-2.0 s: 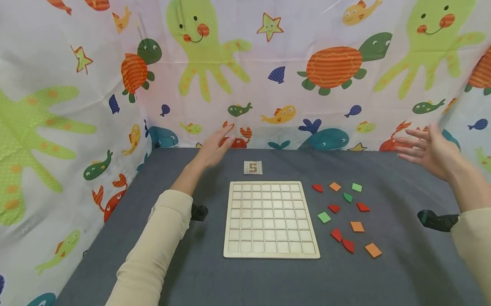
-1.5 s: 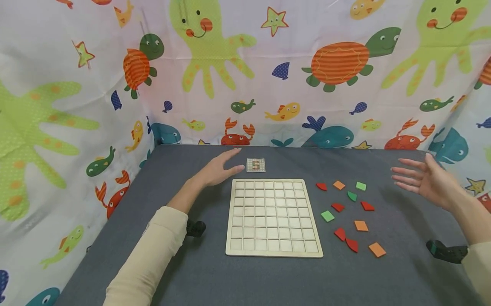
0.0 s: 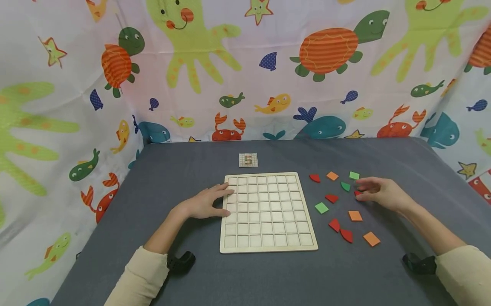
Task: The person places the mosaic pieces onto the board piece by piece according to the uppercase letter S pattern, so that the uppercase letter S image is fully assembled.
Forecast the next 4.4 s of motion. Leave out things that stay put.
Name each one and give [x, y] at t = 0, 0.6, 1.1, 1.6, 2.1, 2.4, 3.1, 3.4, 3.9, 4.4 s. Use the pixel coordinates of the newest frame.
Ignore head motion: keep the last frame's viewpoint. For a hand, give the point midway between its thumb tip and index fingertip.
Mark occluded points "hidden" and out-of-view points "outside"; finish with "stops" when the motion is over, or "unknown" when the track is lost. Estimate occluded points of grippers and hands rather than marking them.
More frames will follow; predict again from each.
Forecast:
red quarter-circle mosaic piece: [358, 194] [358, 193] [359, 188] [356, 180] [341, 180] [331, 180] [314, 181] [302, 182] [288, 183] [276, 187]
right hand: [355, 189] [354, 191] [355, 190] [354, 179] [342, 181] [334, 183] [315, 179] [303, 178] [290, 181] [280, 183]

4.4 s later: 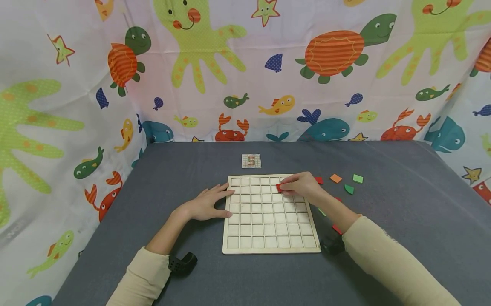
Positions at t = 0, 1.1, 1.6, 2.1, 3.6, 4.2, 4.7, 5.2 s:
right hand: [283, 184] [278, 188] [277, 188] [279, 181] [337, 161] [333, 174] stops

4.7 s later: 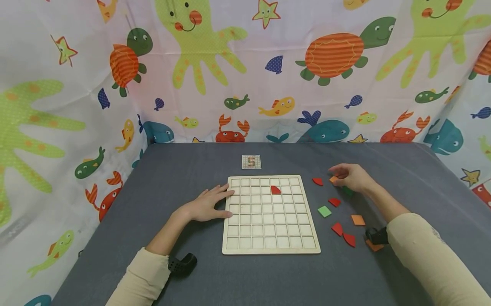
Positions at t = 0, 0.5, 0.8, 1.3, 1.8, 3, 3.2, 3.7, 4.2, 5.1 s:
orange square mosaic piece: [334, 179] [335, 178] [335, 174] [324, 176] [305, 180] [274, 186] [271, 188] [267, 189] stops
right hand: [331, 177] [332, 178] [331, 174] [322, 173] [304, 177] [275, 184] [271, 185] stops

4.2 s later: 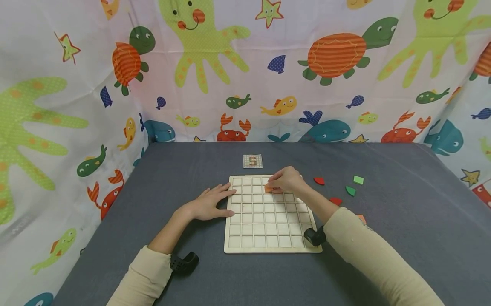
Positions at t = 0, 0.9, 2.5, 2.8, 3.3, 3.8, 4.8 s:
right hand: [270, 185] [269, 184] [305, 167] [315, 171] [324, 180] [330, 193] [334, 202]

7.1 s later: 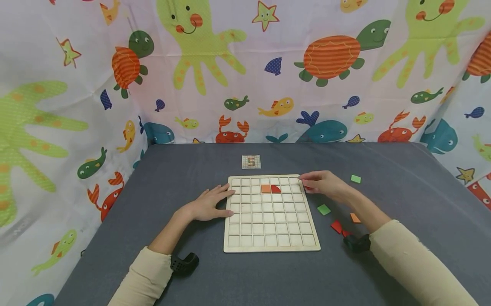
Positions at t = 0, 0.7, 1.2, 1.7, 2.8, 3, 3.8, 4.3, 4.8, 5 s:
red quarter-circle mosaic piece: [303, 181] [290, 181] [276, 181] [267, 185] [255, 189] stops
right hand: [302, 180] [290, 182] [277, 182] [268, 183] [255, 186] [255, 187] [254, 185] [256, 179] [275, 166] [285, 164]

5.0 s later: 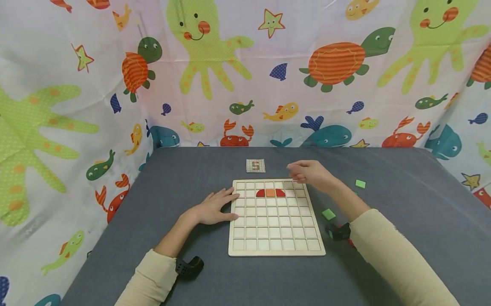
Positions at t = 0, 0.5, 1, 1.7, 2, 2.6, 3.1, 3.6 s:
right hand: [290, 168] [311, 167] [325, 173] [331, 185] [330, 192] [329, 205] [326, 212] [326, 212]

